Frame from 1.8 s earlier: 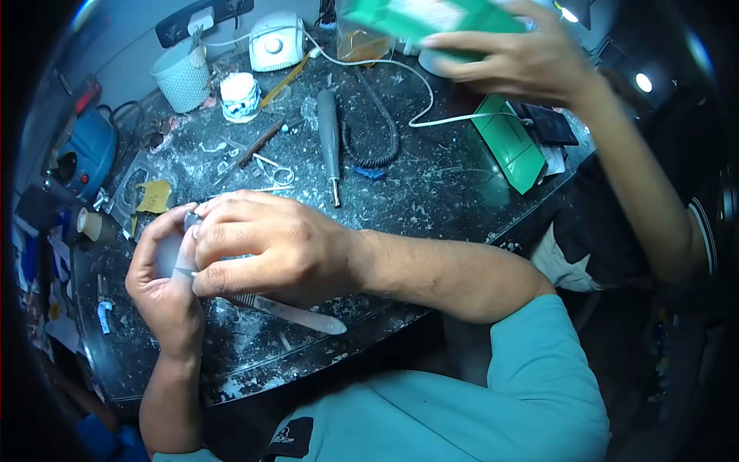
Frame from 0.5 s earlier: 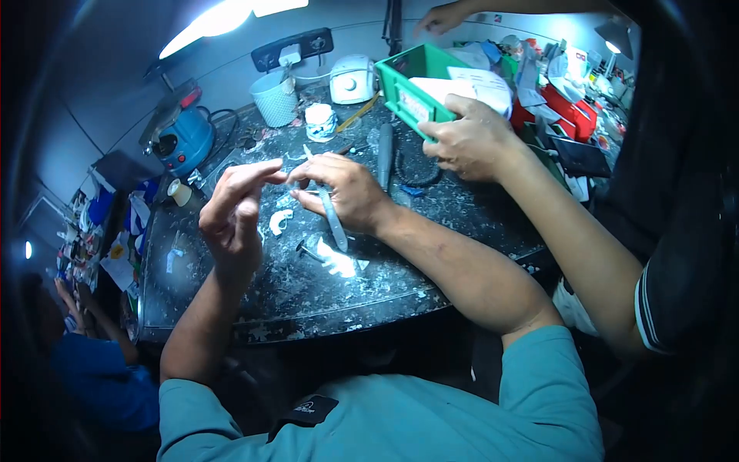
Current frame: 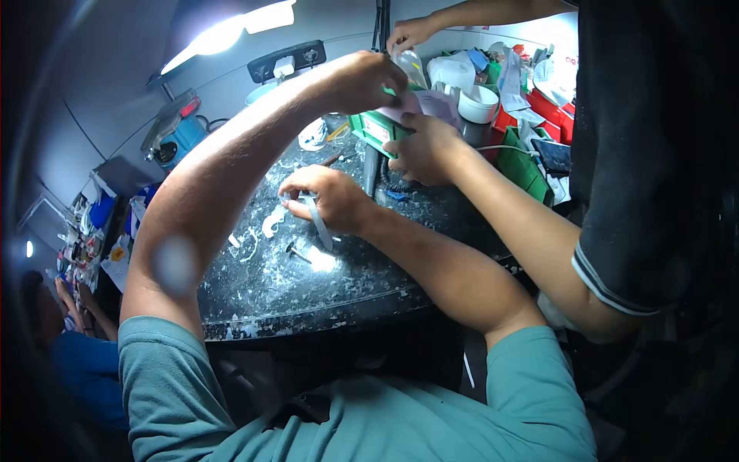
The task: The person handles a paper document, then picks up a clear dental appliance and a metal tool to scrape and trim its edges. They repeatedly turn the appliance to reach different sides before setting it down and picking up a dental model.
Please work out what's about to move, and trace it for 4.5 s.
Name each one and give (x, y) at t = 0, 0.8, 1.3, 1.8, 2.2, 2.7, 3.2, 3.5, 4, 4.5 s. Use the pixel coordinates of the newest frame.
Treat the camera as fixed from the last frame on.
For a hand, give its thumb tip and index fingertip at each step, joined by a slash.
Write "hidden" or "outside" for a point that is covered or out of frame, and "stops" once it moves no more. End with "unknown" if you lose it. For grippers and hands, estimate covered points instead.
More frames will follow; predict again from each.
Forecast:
pink and white paper form: (418, 109) (342, 128) (365, 90) (282, 202) (253, 254) (238, 245) (264, 196) (357, 81) (435, 58) (416, 59)
metal scalpel: (316, 217) (311, 222) (312, 224) (320, 232) (327, 238) (337, 247) (333, 261) (313, 238) hidden hidden
left hand: (397, 105)/(403, 90) (364, 66)/(338, 90) (366, 40)/(348, 57) (275, 227)/(226, 150) (234, 261)/(181, 239) (210, 256)/(172, 198) (209, 169)/(185, 158) (331, 49)/(329, 24) (428, 63)/(441, 60) (432, 94)/(421, 75)
right hand: (288, 204)/(287, 190) (287, 210)/(283, 195) (292, 215)/(283, 198) (299, 187)/(282, 195) (272, 226)/(262, 207) (274, 239)/(263, 212) (276, 227)/(270, 215) (280, 235)/(275, 221) (293, 213)/(283, 203) (298, 226)/(288, 201)

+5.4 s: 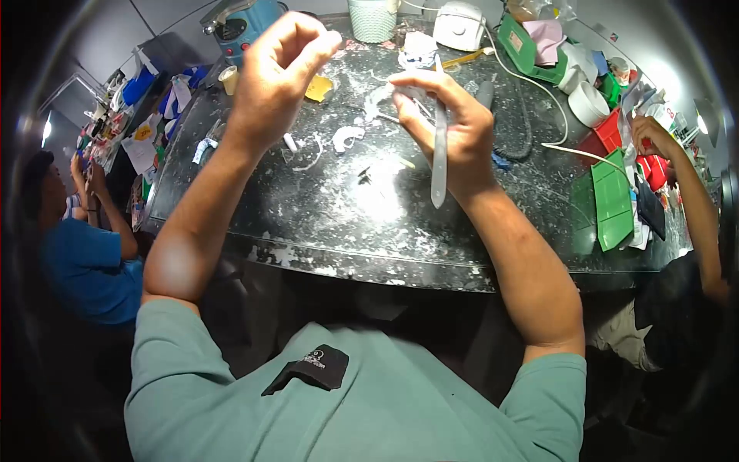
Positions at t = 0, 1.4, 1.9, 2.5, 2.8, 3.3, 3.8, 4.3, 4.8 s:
clear dental aligner: (379, 99) (352, 114) (352, 112) (341, 108) (339, 109) (342, 115) stops
metal scalpel: (440, 136) (420, 133) (447, 120) (381, 123) (388, 129) (381, 140) (381, 150) (382, 150) (388, 158)
left hand: (338, 38)/(341, 47) (352, 135)/(355, 96) (344, 124)/(351, 93) (335, 117)/(337, 87) (340, 117)/(335, 86) (341, 126)/(337, 93) (334, 132)/(337, 101) stops
right hand: (400, 104)/(400, 81) (369, 133)/(375, 101) (433, 94)/(408, 68) (372, 137)/(382, 109) (373, 139)/(386, 110) (361, 153)/(374, 123) (364, 157)/(365, 132) (364, 156)/(370, 131) (374, 154)/(369, 130)

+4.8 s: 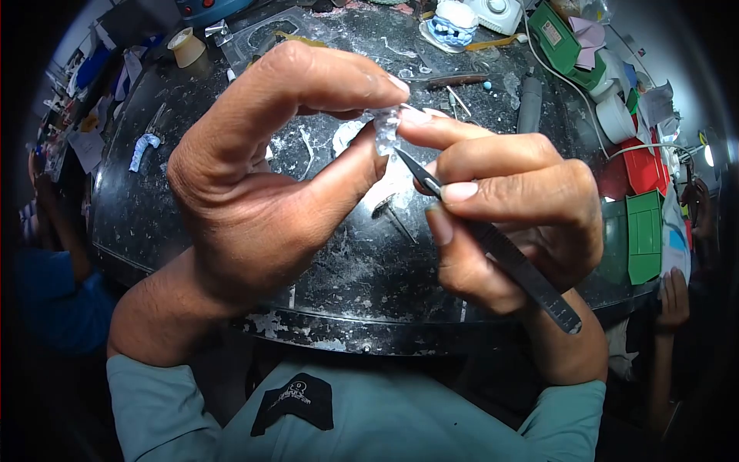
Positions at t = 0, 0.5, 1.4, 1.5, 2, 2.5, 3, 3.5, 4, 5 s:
clear dental aligner: (386, 127) (384, 128) (377, 131) (378, 132) (380, 135) (379, 120) (396, 115) (428, 139) (387, 129) (394, 120)
metal scalpel: (486, 237) (486, 236) (477, 236) (478, 235) (483, 236) (509, 222) (522, 192) (527, 185) (542, 172) (517, 155)
left hand: (351, 147)/(382, 92) (348, 145)/(381, 96) (354, 146)/(368, 106) (354, 146)/(368, 106) (344, 143)/(361, 109) (362, 127)/(356, 100) (404, 137)/(388, 108) (423, 169)/(424, 120) (394, 131)/(416, 91) (399, 129)/(413, 89)
right hand: (438, 203)/(468, 180) (436, 203)/(465, 182) (419, 215)/(449, 187) (420, 218)/(450, 191) (422, 223)/(459, 193) (468, 202)/(495, 149) (441, 164)/(455, 114) (438, 162)/(453, 131) (517, 126)/(500, 60) (463, 116)/(458, 98)

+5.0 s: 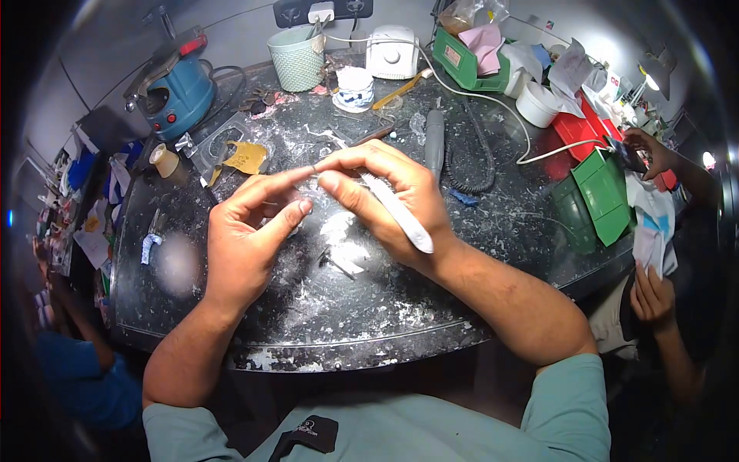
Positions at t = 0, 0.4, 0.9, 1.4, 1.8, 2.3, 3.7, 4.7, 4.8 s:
clear dental aligner: (300, 199) (304, 195) (309, 175) (308, 176) (310, 175) (314, 166) (289, 170) (300, 180) (297, 180)
left hand: (305, 204)/(307, 174) (303, 201)/(294, 161) (295, 191)/(294, 164) (293, 191)/(288, 183) (292, 189)/(283, 208) (284, 183)/(296, 167) (275, 192)/(286, 163) (265, 203)/(278, 141) (261, 203)/(280, 144)
right hand: (328, 185)/(329, 172) (319, 207)/(324, 186) (326, 187)/(330, 177) (327, 188)/(330, 178) (328, 185)/(332, 177) (330, 191)/(338, 167) (341, 186)/(344, 159) (324, 193)/(333, 178) (322, 197)/(334, 184)

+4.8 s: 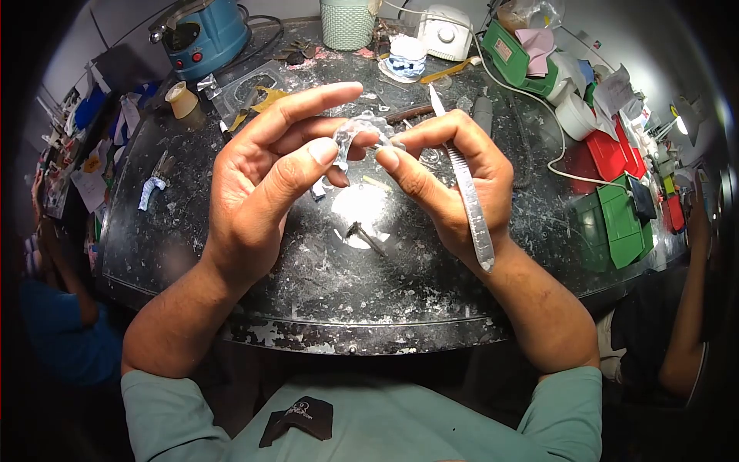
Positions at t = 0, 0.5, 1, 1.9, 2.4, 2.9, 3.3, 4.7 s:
clear dental aligner: (361, 132) (360, 142) (363, 158) (351, 151) (350, 160) (322, 143) (326, 152) (332, 164)
metal scalpel: (463, 176) (450, 184) (439, 194) (436, 192) (432, 196) (449, 190) (412, 229) (393, 233)
left hand: (320, 148)/(346, 87) (346, 174)/(347, 102) (350, 187)/(361, 122) (303, 156)/(353, 113) (367, 187)/(372, 127) (344, 160)/(343, 112) (330, 163)/(337, 121) (335, 181)/(338, 129)
right hand: (384, 157)/(401, 145) (367, 183)/(394, 165) (359, 201)/(386, 183) (362, 189)/(384, 172) (360, 198)/(369, 167) (420, 182)/(422, 133) (370, 214)/(373, 192) (368, 215)/(379, 202)

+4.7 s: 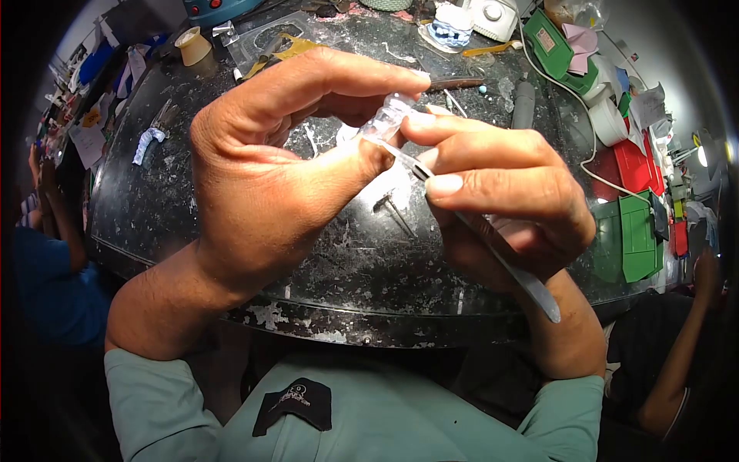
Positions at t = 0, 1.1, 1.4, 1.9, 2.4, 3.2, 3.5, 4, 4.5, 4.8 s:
clear dental aligner: (387, 119) (390, 119) (389, 120) (392, 124) (394, 122) (394, 122) (395, 117) (414, 123) (412, 125) (404, 128)
metal scalpel: (466, 219) (464, 222) (467, 221) (466, 223) (466, 224) (487, 213) (483, 211) (498, 202) stops
left hand: (388, 141)/(398, 77) (378, 142)/(402, 77) (385, 141)/(409, 80) (384, 142)/(417, 83) (390, 145)/(418, 87) (400, 151)/(419, 93) (401, 150)/(429, 92) (421, 174)/(440, 101) (415, 172)/(438, 112) (413, 167)/(436, 102)
right hand: (433, 192)/(455, 177) (418, 201)/(445, 188) (422, 200)/(453, 182) (417, 193)/(452, 187) (422, 188)/(451, 187) (428, 195)/(476, 164) (429, 204)/(473, 164) (448, 187)/(487, 161) (449, 184)/(482, 161) (445, 192)/(472, 157)

